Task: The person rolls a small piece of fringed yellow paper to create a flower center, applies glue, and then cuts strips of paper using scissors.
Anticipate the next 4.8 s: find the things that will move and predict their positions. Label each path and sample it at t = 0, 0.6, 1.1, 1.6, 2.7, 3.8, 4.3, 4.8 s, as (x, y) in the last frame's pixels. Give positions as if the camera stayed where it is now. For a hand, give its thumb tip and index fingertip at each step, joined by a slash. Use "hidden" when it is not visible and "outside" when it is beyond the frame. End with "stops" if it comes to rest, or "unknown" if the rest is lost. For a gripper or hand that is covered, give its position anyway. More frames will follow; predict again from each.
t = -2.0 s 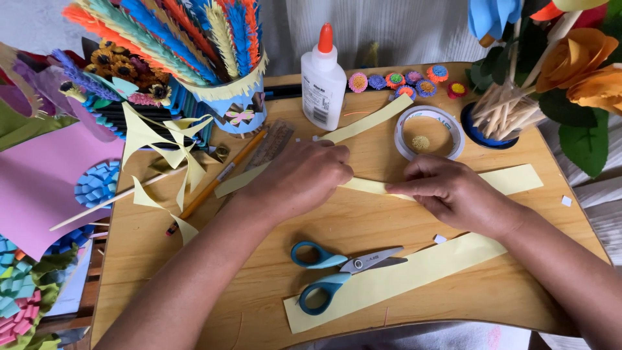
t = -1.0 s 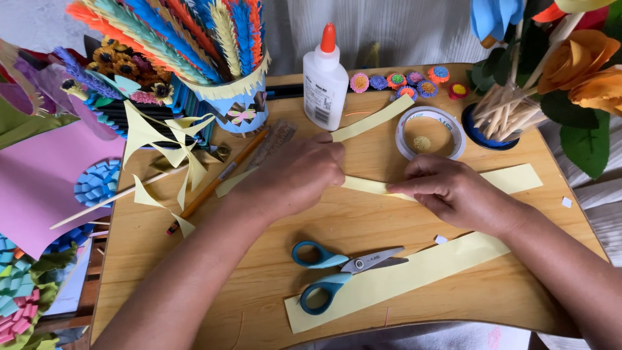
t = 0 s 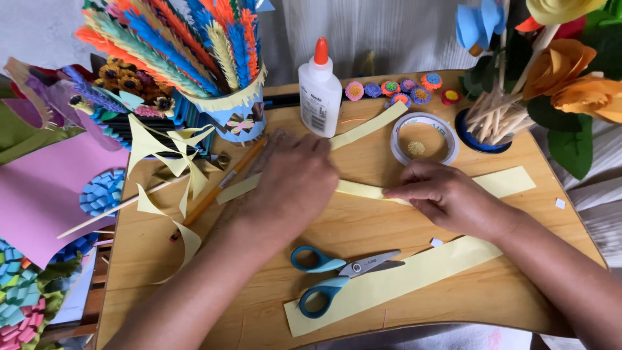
long folded yellow paper strip: (394, 196) (406, 198) (408, 199) (407, 201) (408, 204) (398, 201) (393, 196) (396, 201)
left hand: (317, 176)/(320, 175) (348, 197)/(351, 197) (341, 198)/(356, 189) (341, 198)/(355, 191) (352, 199)/(362, 201) (353, 198)/(358, 205) (368, 202)/(376, 198) (351, 203)/(366, 202)
right hand: (408, 196)/(383, 196) (412, 194)/(392, 189) (418, 201)/(402, 195) (421, 201)/(400, 200) (424, 207)/(407, 194) (431, 213)/(405, 202) (410, 207)/(391, 203) (428, 213)/(411, 197)

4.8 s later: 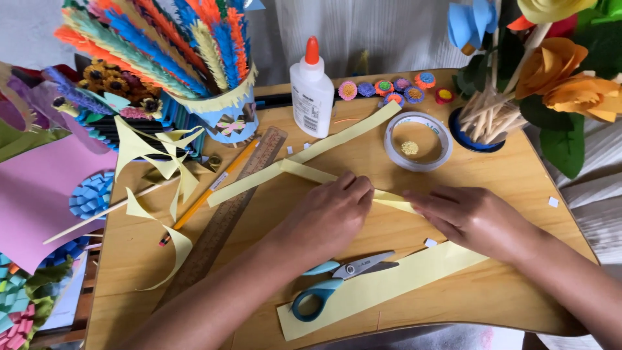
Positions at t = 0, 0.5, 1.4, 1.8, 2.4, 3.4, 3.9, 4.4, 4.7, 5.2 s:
long folded yellow paper strip: (391, 200) (390, 201) (386, 199) (383, 196) (387, 198) (346, 180) (388, 202) stops
left hand: (346, 203)/(360, 202) (346, 203)/(362, 200) (350, 207)/(353, 211) (358, 205)/(367, 203) (352, 204)/(364, 203) (369, 207)/(377, 203) (356, 211)/(368, 208) (356, 209)/(366, 212) (355, 209)/(364, 215) (366, 204)/(376, 199)
right hand: (423, 212)/(406, 196) (428, 215)/(405, 202) (423, 214)/(404, 201) (406, 205)/(398, 203) (427, 219)/(409, 200) (405, 211)/(399, 211) (443, 226)/(418, 202) (445, 226)/(416, 207) (446, 223)/(415, 208) (428, 220)/(408, 206)

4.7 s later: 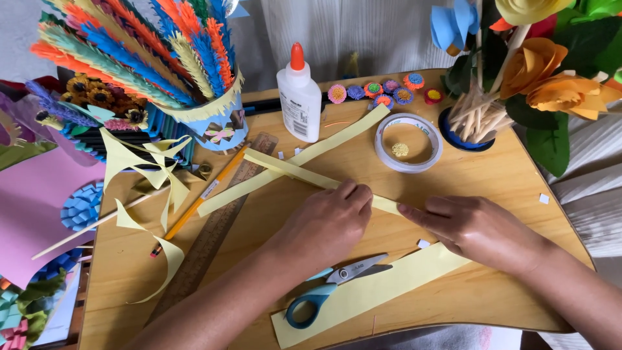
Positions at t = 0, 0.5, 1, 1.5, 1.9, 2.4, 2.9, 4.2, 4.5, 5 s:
long folded yellow paper strip: (378, 202) (380, 201) (384, 203) (383, 203) (381, 202) (381, 203) (352, 187) stops
left hand: (346, 211)/(355, 216) (355, 205)/(365, 200) (355, 211)/(365, 212) (354, 209)/(363, 212) (352, 209)/(362, 211) (350, 209)/(362, 211) (369, 217)/(387, 208) (374, 218)/(396, 204) stops
right hand: (436, 221)/(406, 207) (418, 219)/(398, 206) (427, 229)/(408, 206) (433, 228)/(410, 208) (430, 229)/(408, 207) (432, 227)/(408, 211) (424, 228)/(405, 210) (444, 229)/(428, 216) stops

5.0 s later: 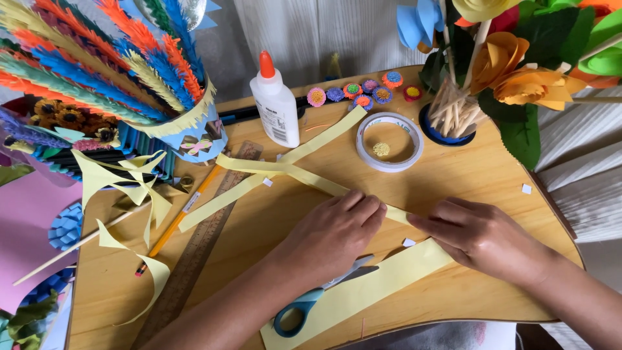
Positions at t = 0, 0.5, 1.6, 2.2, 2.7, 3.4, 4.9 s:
long folded yellow paper strip: (340, 191) (339, 191) (339, 191) (336, 189) (335, 192) (338, 189) (441, 182)
left hand: (359, 222)/(381, 207) (360, 222)/(381, 207) (359, 222)/(382, 206) (355, 225)/(378, 214) (320, 187)/(318, 184) (305, 188)/(313, 199) (326, 180)/(341, 179)
right hand: (430, 231)/(414, 217) (428, 233)/(413, 217) (450, 227)/(414, 219) (428, 233)/(416, 226) (413, 219)/(402, 203) (408, 204)/(407, 195) (387, 174)/(348, 160)

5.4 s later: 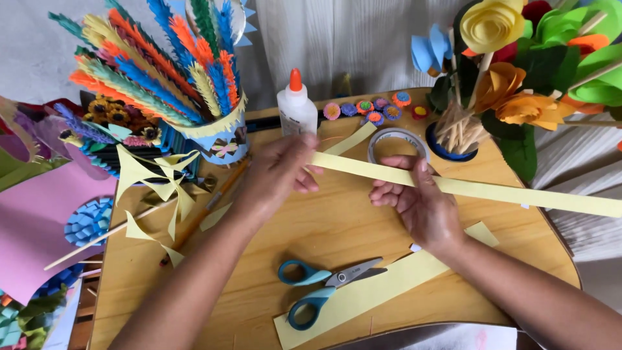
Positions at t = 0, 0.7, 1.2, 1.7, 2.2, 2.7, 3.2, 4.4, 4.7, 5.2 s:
long folded yellow paper strip: (466, 189) (481, 195) (491, 193) (499, 206) (481, 202) (464, 198) (464, 202) (454, 198) stops
teal-handled scissors: (331, 282) (331, 282) (331, 282) (336, 281) (335, 216) (336, 206) (338, 202) (342, 210) stops
left hand: (309, 139)/(320, 147) (358, 187)/(356, 172) (318, 277)/(315, 276) (305, 292)/(314, 284) (315, 258)/(319, 240) (337, 230)/(333, 209) (340, 239)/(327, 225) (333, 250)/(329, 236) stops
right hand: (427, 163)/(384, 158) (368, 190)/(369, 176) (377, 184)/(375, 173) (380, 181)/(379, 162) (387, 176)/(387, 162) (367, 171)/(369, 160) (367, 172)/(372, 162) (368, 183)/(375, 170) stops

